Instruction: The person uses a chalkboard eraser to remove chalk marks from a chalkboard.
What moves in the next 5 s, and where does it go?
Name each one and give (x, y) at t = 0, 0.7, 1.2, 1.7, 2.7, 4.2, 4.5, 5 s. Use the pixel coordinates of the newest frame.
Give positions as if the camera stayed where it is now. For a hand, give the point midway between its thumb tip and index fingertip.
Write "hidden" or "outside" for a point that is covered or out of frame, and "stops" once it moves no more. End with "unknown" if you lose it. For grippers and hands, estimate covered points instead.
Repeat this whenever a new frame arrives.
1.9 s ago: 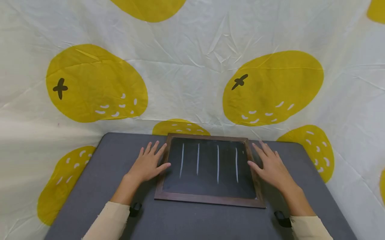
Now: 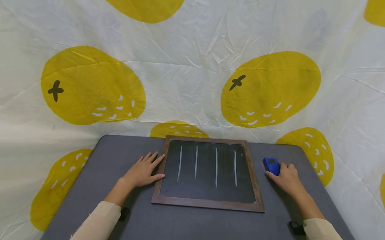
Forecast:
blue chalkboard eraser: (273, 167) (272, 167) (272, 167) (274, 167) (256, 162) (234, 193) (234, 193) (234, 188)
right hand: (279, 169) (279, 169) (279, 170) (281, 169) (261, 164) (238, 193) (238, 193) (238, 188)

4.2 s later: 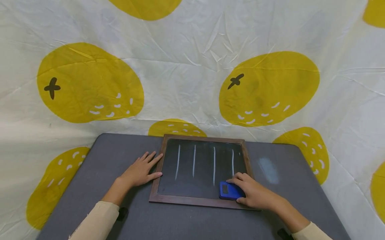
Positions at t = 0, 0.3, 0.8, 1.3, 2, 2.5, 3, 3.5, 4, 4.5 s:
blue chalkboard eraser: (232, 191) (232, 191) (232, 187) (231, 174) (229, 155) (227, 146) (227, 146) (229, 158) (233, 178) (235, 191)
right hand: (235, 192) (235, 191) (235, 186) (235, 173) (234, 154) (233, 145) (233, 146) (235, 157) (238, 179) (239, 193)

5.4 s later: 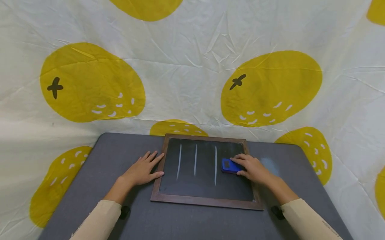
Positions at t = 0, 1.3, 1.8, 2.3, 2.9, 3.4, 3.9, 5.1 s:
blue chalkboard eraser: (232, 167) (229, 144) (229, 147) (231, 160) (234, 183) (233, 189) (227, 189) (209, 179)
right hand: (238, 167) (235, 144) (235, 147) (237, 161) (239, 184) (238, 191) (231, 190) (213, 180)

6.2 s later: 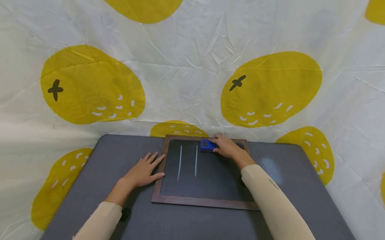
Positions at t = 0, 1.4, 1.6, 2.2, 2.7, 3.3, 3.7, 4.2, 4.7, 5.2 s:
blue chalkboard eraser: (210, 146) (212, 173) (214, 185) (214, 191) (214, 190) (213, 165) (211, 151) (211, 145) (212, 145) (214, 149)
right hand: (214, 146) (217, 174) (218, 185) (218, 192) (218, 191) (217, 166) (216, 151) (216, 144) (217, 144) (219, 148)

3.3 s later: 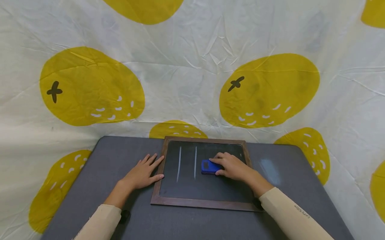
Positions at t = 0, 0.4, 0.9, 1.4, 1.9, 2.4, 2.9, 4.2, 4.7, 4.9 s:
blue chalkboard eraser: (212, 167) (210, 153) (210, 146) (211, 147) (213, 150) (213, 167) (212, 188) (195, 186) (193, 174) (193, 166)
right hand: (216, 168) (215, 153) (215, 146) (216, 146) (218, 150) (217, 167) (217, 189) (200, 187) (197, 175) (197, 167)

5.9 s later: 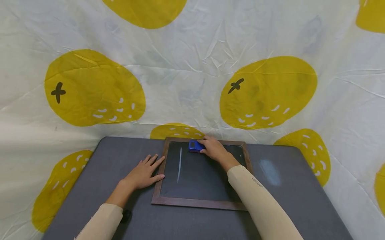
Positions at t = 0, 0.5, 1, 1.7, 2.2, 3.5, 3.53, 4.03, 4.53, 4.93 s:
blue chalkboard eraser: (197, 146) (198, 153) (198, 175) (199, 193) (197, 176) (200, 148) (200, 149) (201, 153) (198, 170) (197, 185)
right hand: (202, 146) (202, 153) (203, 177) (203, 195) (202, 178) (205, 148) (205, 148) (206, 153) (203, 171) (201, 186)

